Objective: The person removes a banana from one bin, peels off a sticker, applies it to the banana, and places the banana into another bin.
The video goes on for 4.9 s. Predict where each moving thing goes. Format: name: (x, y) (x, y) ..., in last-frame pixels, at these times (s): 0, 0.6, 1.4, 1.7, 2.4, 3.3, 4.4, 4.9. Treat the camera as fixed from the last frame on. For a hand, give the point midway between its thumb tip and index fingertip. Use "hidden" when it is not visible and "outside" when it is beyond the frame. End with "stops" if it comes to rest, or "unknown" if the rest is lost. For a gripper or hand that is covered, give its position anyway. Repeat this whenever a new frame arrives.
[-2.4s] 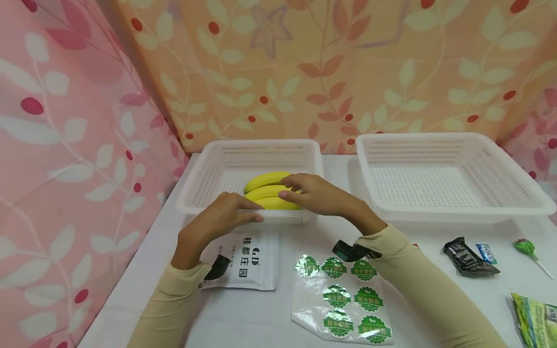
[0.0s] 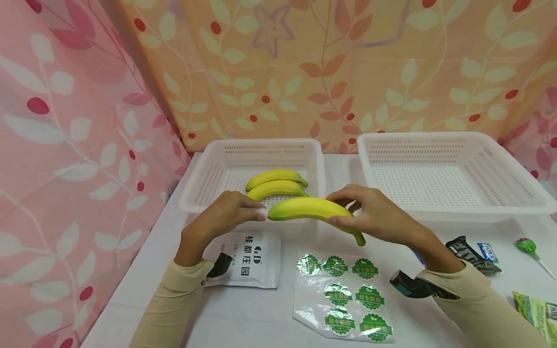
yellow banana: (317, 209) (339, 231) (340, 228) (339, 229) (339, 224) stops
round green sticker: (309, 264) (309, 264) (309, 264) (309, 264) (309, 264) (315, 264) (329, 242) (328, 240)
left hand: (264, 215) (266, 214) (314, 265) (314, 265) (314, 264) (320, 260) (319, 253) (323, 242)
right hand: (325, 213) (346, 235) (347, 231) (347, 231) (331, 249) (318, 273) (338, 246) (334, 252)

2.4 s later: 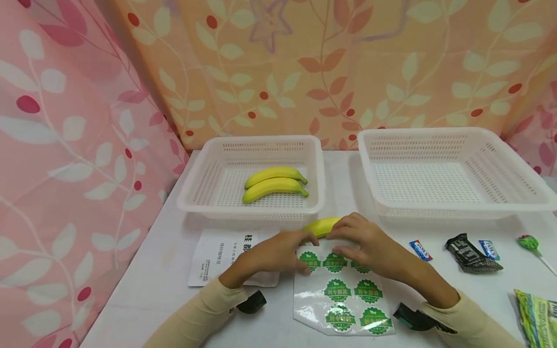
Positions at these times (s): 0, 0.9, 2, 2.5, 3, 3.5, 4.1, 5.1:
yellow banana: (331, 225) (331, 225) (331, 225) (331, 225) (331, 225) (345, 234) (349, 238) (346, 234)
round green sticker: (309, 261) (315, 263) (328, 241) (327, 238) (339, 229) (340, 228) (340, 232) (337, 235)
left hand: (314, 263) (319, 259) (319, 252) (323, 241) (331, 232) stops
right hand: (331, 248) (318, 272) (338, 245) (333, 251) (348, 230) (351, 228) (348, 231) (337, 239)

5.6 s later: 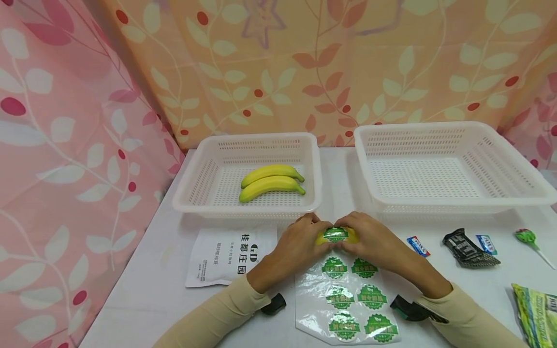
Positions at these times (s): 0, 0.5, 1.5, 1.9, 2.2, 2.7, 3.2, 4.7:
yellow banana: (342, 235) (344, 237) (351, 238) (391, 232) (434, 188) (433, 163) (416, 182) (411, 196)
round green sticker: (335, 234) (333, 236) (346, 235) (393, 230) (439, 184) (435, 159) (416, 178) (413, 191)
left hand: (333, 237) (332, 237) (383, 197) (379, 193) (378, 192) (378, 192) (379, 192) (377, 197)
right hand: (335, 238) (341, 239) (358, 242) (412, 235) (457, 196) (450, 171) (432, 187) (409, 202)

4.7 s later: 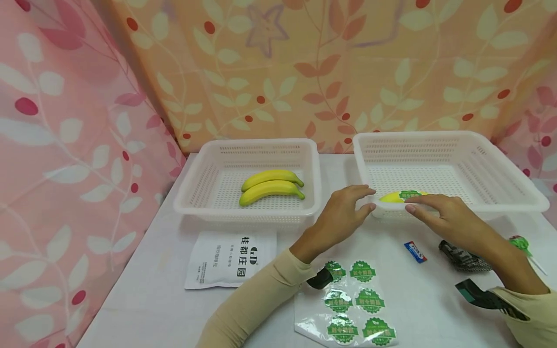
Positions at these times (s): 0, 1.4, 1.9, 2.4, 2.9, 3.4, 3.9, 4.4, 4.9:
yellow banana: (272, 189) (272, 189) (272, 189) (272, 189) (272, 189) (272, 189) (269, 194) (268, 194) (276, 162)
left hand: (375, 201) (272, 215) (256, 214) stops
right hand: (406, 207) (401, 205) (341, 187) (285, 175) (273, 175) (272, 179) (275, 194) (275, 195) (289, 169)

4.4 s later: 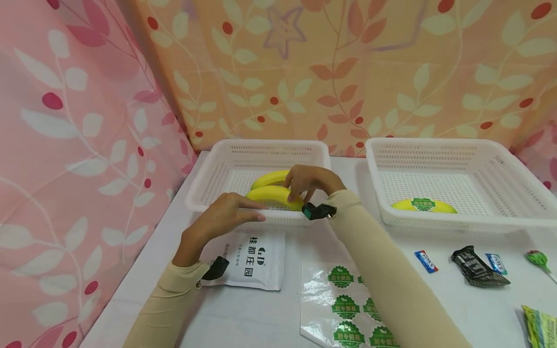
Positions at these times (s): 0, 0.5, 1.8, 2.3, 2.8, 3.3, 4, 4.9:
yellow banana: (278, 195) (288, 164) (346, 238) (346, 236) stops
round green sticker: (341, 277) (341, 277) (341, 277) (341, 277) (341, 277) (341, 277) (343, 267) (342, 262)
left hand: (265, 216) (264, 216) (301, 245) (328, 277) (332, 276) (332, 275) (338, 264) (337, 267)
right hand: (285, 196) (300, 171) (356, 239) (356, 236) (356, 236) (355, 237) (344, 278) (352, 273)

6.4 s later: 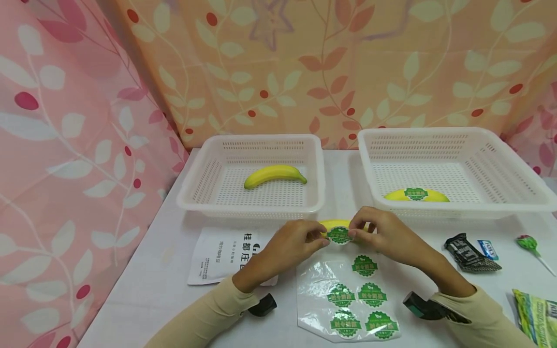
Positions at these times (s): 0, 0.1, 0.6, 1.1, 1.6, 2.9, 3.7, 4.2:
yellow banana: (339, 225) (341, 229) (345, 235) (347, 239) (344, 235) (346, 239) (350, 240) (387, 240)
round green sticker: (339, 235) (340, 230) (340, 229) (338, 237) (336, 235) (339, 238) (343, 240) (388, 238)
left hand: (328, 241) (329, 237) (337, 231) (335, 233) (334, 232) (337, 239) (381, 202) (383, 198)
right hand: (349, 236) (351, 232) (349, 229) (348, 234) (340, 238) (349, 243) (354, 245) (404, 243)

